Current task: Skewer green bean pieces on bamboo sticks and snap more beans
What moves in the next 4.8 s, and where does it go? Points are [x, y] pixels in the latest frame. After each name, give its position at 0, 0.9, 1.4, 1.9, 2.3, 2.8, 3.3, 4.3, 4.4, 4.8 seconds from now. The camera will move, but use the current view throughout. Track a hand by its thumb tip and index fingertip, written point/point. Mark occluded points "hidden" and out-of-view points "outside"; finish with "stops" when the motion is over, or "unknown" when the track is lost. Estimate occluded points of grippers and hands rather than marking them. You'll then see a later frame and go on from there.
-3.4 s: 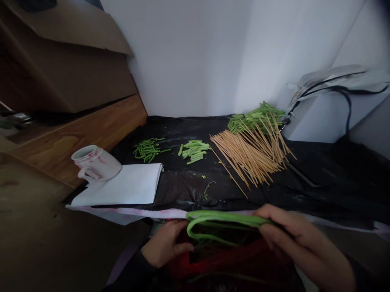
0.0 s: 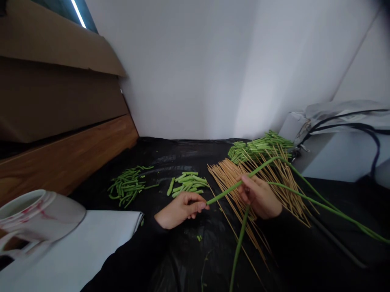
long green bean: [274, 159] [276, 164] [272, 165] [270, 169] [276, 169] [273, 173] [272, 177] [275, 187] stops
long green bean: [277, 185] [276, 185] [274, 185] [272, 184] [273, 184] [272, 184] [270, 184] [266, 184] stops
handful of green bean pieces: hidden hidden hidden hidden hidden [191, 196] [194, 199] [200, 205] [199, 205] [181, 191]
left hand: [211, 205]/[210, 212] [197, 190]/[199, 196] [208, 203]/[211, 210] [216, 219]/[214, 222] [211, 202]/[209, 205] [194, 183]/[195, 186] [215, 215]/[212, 221] [204, 192]/[197, 200] [203, 191]/[197, 199] [185, 177]/[187, 184]
right hand: [242, 176]/[238, 181] [239, 182]/[240, 185] [234, 190]/[235, 194] [225, 198]/[224, 200] [229, 192]/[231, 195] [222, 202]/[223, 204] [224, 200]/[225, 203] [222, 202]/[218, 199] [221, 204]/[217, 199] [223, 203]/[222, 205]

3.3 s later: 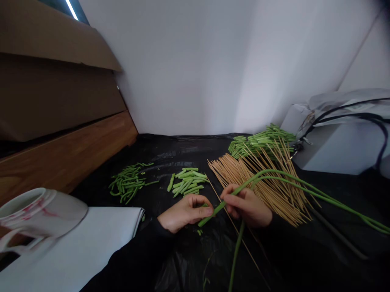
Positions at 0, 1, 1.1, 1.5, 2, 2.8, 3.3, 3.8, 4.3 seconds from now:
long green bean: [272, 171] [276, 181] [275, 182] [274, 180] [270, 180] [272, 188] [266, 182] [262, 180] [260, 182]
handful of green bean pieces: [193, 194] [200, 201] [199, 200] [180, 187] [203, 209] [202, 200] [188, 202] [199, 204] [200, 202]
left hand: [215, 210]/[212, 216] [203, 187]/[197, 195] [202, 187]/[197, 194] [185, 173]/[186, 179] [217, 214]/[214, 217] [205, 188]/[199, 198] [199, 185]/[200, 193] [217, 212]/[213, 216] [217, 207]/[213, 209]
right hand: [224, 195]/[225, 198] [222, 197]/[218, 194] [221, 199]/[217, 194] [223, 198]/[222, 200] [222, 202]/[223, 203] [223, 198]/[221, 194] [223, 200]/[222, 202] [231, 187]/[232, 191] [230, 191]/[231, 192]

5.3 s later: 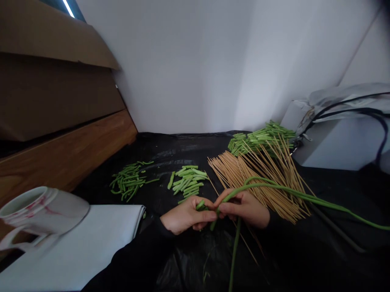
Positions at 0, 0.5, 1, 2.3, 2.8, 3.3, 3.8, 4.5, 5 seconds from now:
long green bean: [253, 186] [250, 179] [255, 182] [247, 180] [250, 183] [252, 188] [243, 191] [232, 188] [237, 187]
handful of green bean pieces: [200, 206] [199, 204] [194, 192] [198, 201] [196, 193] [192, 191] [191, 196] [196, 210] [195, 203]
left hand: [219, 215]/[220, 218] [218, 213]/[219, 216] [211, 194]/[206, 193] [218, 211]/[217, 215] [213, 194]/[208, 196] [208, 186]/[204, 191] [195, 177]/[195, 181] [218, 208]/[215, 214] [213, 196]/[208, 198]
right hand: [219, 208]/[215, 207] [226, 190]/[227, 191] [228, 188]/[222, 185] [226, 190]/[226, 192] [227, 188]/[223, 187] [222, 192]/[217, 184] [217, 204]/[215, 203] [226, 187]/[228, 191] [226, 189]/[224, 189]

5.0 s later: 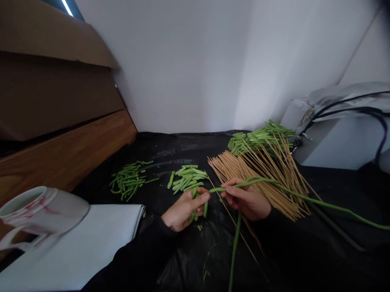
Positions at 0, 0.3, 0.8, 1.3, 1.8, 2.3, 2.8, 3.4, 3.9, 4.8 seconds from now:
long green bean: [236, 186] [238, 187] [234, 193] [229, 196] [225, 194] [239, 189] [230, 192] [227, 189] [233, 189] [230, 194]
long green bean: [269, 182] [267, 181] [267, 181] [267, 181] [266, 179] [277, 181] [278, 181] [266, 180] [262, 180] [271, 179]
handful of green bean pieces: [194, 203] [195, 200] [189, 195] [196, 210] [196, 208] [186, 191] [193, 205] [201, 215] [200, 210] [195, 205]
left hand: [213, 196]/[208, 198] [209, 187]/[204, 193] [192, 176]/[195, 181] [217, 209]/[213, 215] [218, 207]/[214, 212] [195, 178]/[195, 179] [214, 195]/[210, 201] [220, 219]/[213, 213] [218, 211]/[211, 208] [212, 192]/[210, 197]
right hand: [226, 188]/[224, 188] [222, 190]/[219, 186] [217, 200]/[217, 198] [218, 204]/[218, 202] [224, 192]/[223, 194] [218, 198]/[213, 193] [216, 208]/[218, 202] [220, 196]/[221, 197] [224, 194]/[221, 198] [217, 201]/[217, 198]

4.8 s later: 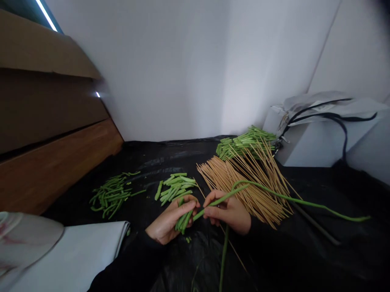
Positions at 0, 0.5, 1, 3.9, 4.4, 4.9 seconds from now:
long green bean: [218, 202] [214, 198] [213, 198] [208, 227] stops
handful of green bean pieces: [183, 217] [189, 222] [188, 221] [177, 212] stops
black plastic bag: outside outside outside [204, 104] [198, 144] [121, 192]
cardboard box: [46, 88] [46, 88] [46, 88] outside outside outside
left hand: [198, 202]/[198, 207] [205, 213]/[205, 215] [207, 218]/[203, 218] unknown
right hand: [203, 211]/[204, 208] [209, 201]/[210, 201] [209, 202]/[208, 201] unknown

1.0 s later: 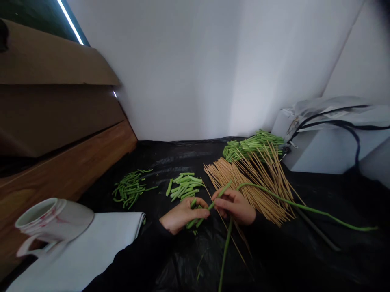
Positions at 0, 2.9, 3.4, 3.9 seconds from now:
long green bean: [218, 197] [212, 222] stops
handful of green bean pieces: [195, 216] [186, 207] stops
black plastic bag: [3, 36] [213, 110] [206, 147] [145, 188]
cardboard box: [58, 93] outside outside outside

